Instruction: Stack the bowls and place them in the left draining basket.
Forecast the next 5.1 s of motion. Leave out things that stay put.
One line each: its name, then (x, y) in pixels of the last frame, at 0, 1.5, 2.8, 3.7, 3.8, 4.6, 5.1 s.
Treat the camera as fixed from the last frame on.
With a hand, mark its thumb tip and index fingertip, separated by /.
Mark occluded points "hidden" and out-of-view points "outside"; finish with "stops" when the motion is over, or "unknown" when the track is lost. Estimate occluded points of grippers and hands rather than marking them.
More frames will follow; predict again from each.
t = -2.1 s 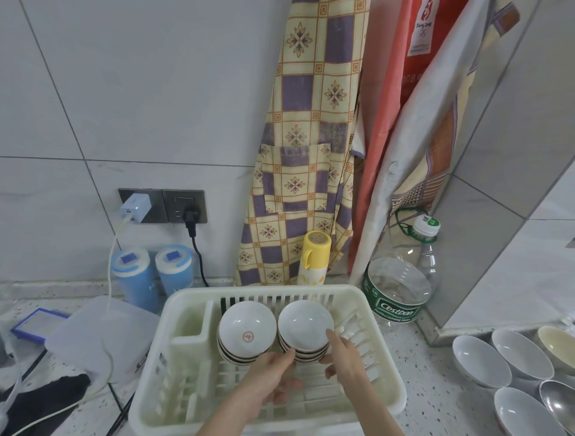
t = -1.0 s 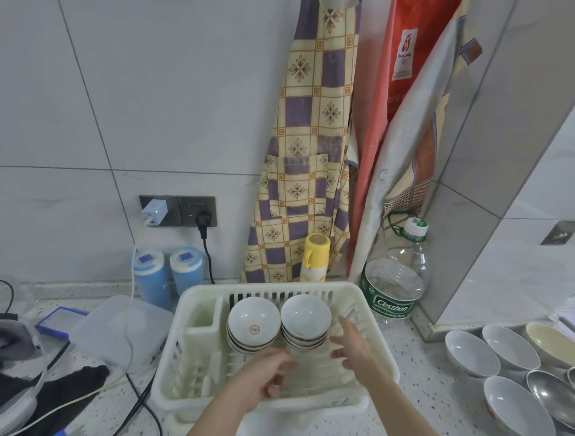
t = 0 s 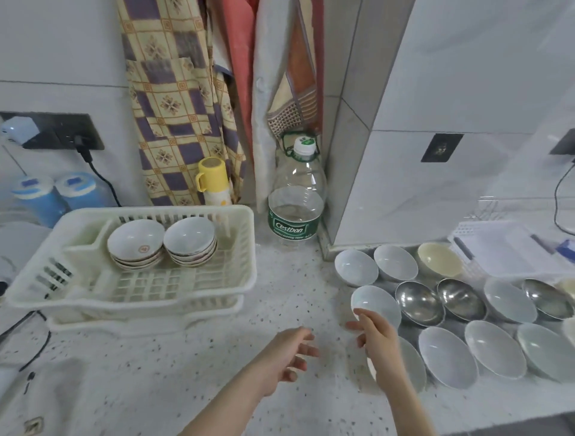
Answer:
greenish-white ceramic bowl: (404, 364) (326, 331) (86, 244) (78, 234) (79, 234) (89, 237) (91, 239)
white bowl with red flowers: (376, 305) (377, 309) (179, 260) (148, 281) (150, 283) (157, 283) (155, 283)
left hand: (309, 334)/(313, 343) (313, 354)/(315, 342) (74, 270)/(73, 259) (68, 254)/(59, 243) (69, 254)/(60, 244) (74, 256)/(71, 247) (75, 258)/(72, 248)
right hand: (360, 316)/(351, 311) (384, 324)/(382, 328) (201, 270)/(204, 256) (178, 273)/(178, 278) (180, 278)/(177, 280) (171, 283)/(182, 282) (178, 302)/(184, 286)

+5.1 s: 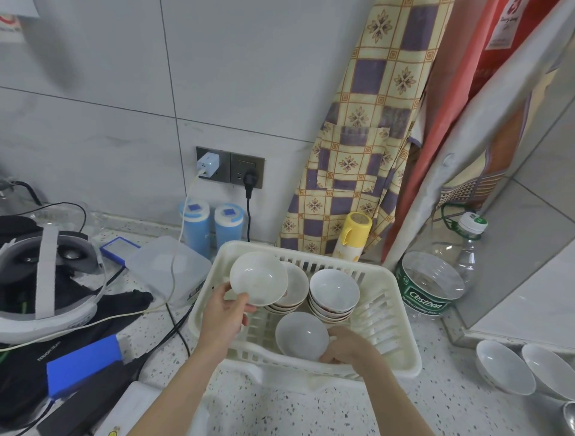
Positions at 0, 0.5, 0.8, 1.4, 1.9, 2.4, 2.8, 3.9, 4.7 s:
greenish-white ceramic bowl: (259, 278) (261, 279) (268, 286) (308, 314) (311, 326) (306, 333) (304, 334) (299, 333) (296, 333)
white bowl with red flowers: (302, 335) (301, 335) (302, 335) (305, 352) (305, 352) hidden hidden hidden hidden
left hand: (245, 295)/(241, 283) (246, 295)/(243, 285) (248, 301)/(249, 288) (284, 319)/(291, 313) (289, 313)/(292, 321) (280, 329)/(276, 334) (278, 343)/(275, 338) (269, 340)/(268, 336) (274, 308)/(269, 299)
right hand: (324, 363)/(321, 342) (317, 360)/(323, 332) (319, 356)/(330, 330) (330, 320)/(322, 323) (339, 338)/(338, 347) (335, 344)/(332, 351) (335, 346)/(332, 351) (324, 346)/(326, 352) (336, 321)/(333, 336)

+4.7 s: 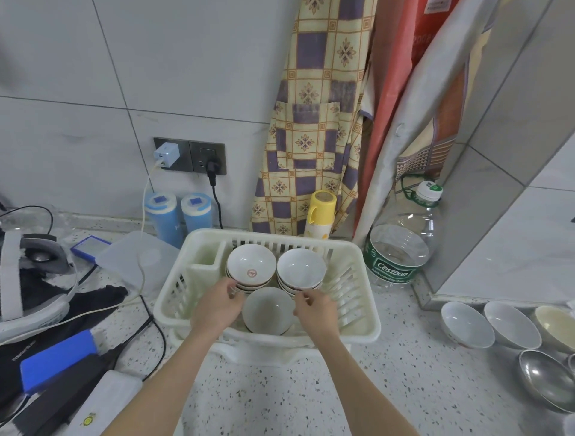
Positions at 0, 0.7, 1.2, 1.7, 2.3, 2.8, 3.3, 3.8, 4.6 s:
white ceramic bowl: hidden outside outside outside outside (461, 343) (279, 287) (221, 262) (220, 265)
white ceramic bowl: hidden outside outside outside outside (519, 365) (360, 297) (282, 301) (269, 307)
left hand: (240, 289)/(237, 282) (412, 358)/(420, 363) outside/(533, 431) outside (542, 431)/(537, 414) (430, 363)/(436, 352) (260, 310)/(263, 300) (206, 285)/(205, 272) (208, 284)/(206, 269)
right hand: (300, 296)/(298, 311) (474, 376)/(457, 377) outside outside outside (529, 395)/(530, 394) (379, 317)/(388, 297) (310, 297)/(302, 296) (293, 302)/(289, 305)

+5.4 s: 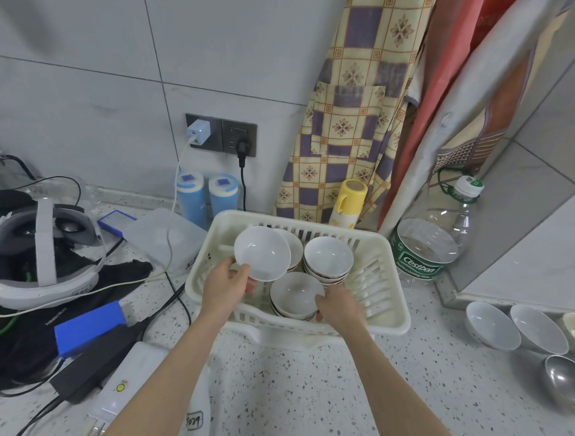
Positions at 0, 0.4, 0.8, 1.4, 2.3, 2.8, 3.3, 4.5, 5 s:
white ceramic bowl: (262, 253) (268, 259) (275, 270) (294, 289) stops
left hand: (244, 267)/(248, 259) (248, 272)/(254, 264) (250, 277)/(259, 274) (272, 288)/(278, 292) (278, 284)/(270, 284) (278, 284)/(269, 286) (277, 283)/(267, 292) (268, 278)/(261, 296) (291, 266)/(303, 269)
right hand: (323, 300)/(320, 312) (314, 294)/(322, 303) (317, 286)/(325, 295) (317, 291)/(311, 281) (323, 292)/(314, 292) (323, 296)/(317, 287) (321, 296)/(318, 287) (320, 283)/(315, 305) (385, 291)/(375, 292)

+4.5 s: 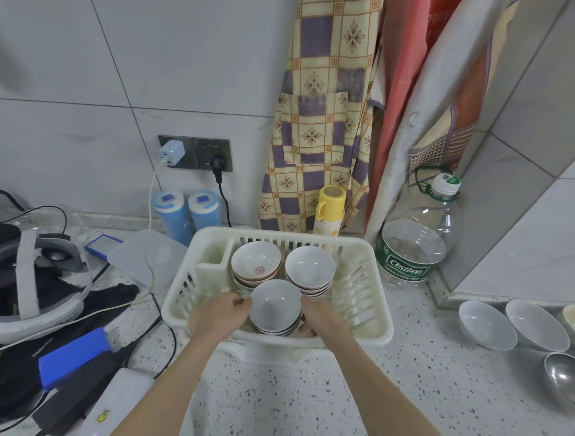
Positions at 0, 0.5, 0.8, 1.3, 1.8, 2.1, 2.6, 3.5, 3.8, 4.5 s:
pale bluish-white ceramic bowl: (487, 325) (487, 325) (487, 325) (487, 325) (481, 326) (472, 329) (456, 326) (305, 275) (279, 271) (276, 269)
white ceramic bowl: (536, 326) (536, 326) (536, 326) (536, 326) (540, 325) (540, 325) (528, 317) (382, 292) (352, 300) (325, 314)
left hand: (248, 294)/(242, 312) (263, 282)/(274, 285) (438, 323)/(447, 340) (480, 337)/(480, 345) (474, 344)/(475, 341) (462, 345)/(465, 342) (446, 347)/(447, 338) (292, 298)/(296, 291) (267, 296)/(273, 293) (260, 295)/(265, 294)
right hand: (301, 295)/(298, 318) (362, 300)/(351, 303) (484, 338)/(470, 335) (529, 352)/(529, 350) (523, 331)/(519, 329) (512, 333)/(515, 326) (514, 335)/(505, 322) (411, 304)/(409, 321) (379, 304)/(373, 325) (350, 310)/(355, 321)

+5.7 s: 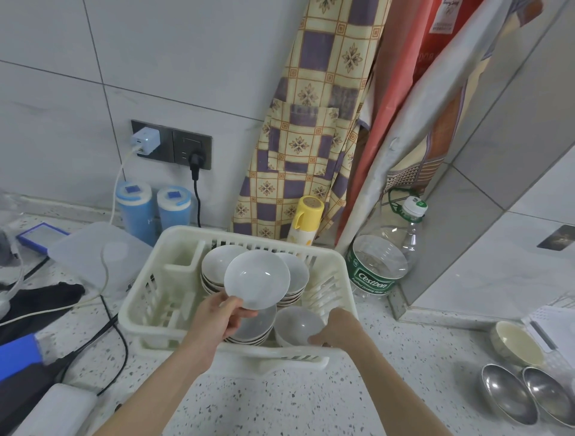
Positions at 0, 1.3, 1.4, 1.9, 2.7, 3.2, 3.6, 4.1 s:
pale bluish-white ceramic bowl: (257, 280) (251, 267) (251, 268) (251, 267) (280, 277) (310, 307) (309, 313) (310, 315)
left hand: (238, 302)/(243, 301) (235, 289)/(240, 289) (235, 289)/(240, 288) (235, 288)/(241, 286) (260, 295)/(268, 293) (288, 319)/(296, 323) (288, 318)/(287, 306) (298, 328)/(303, 324)
right hand: (306, 338)/(327, 327) (318, 311)/(314, 308) (318, 310)/(314, 306) (314, 305)/(308, 300) (336, 279)/(323, 283) (329, 302)/(323, 298) (336, 308)/(333, 306) (338, 312)/(330, 304)

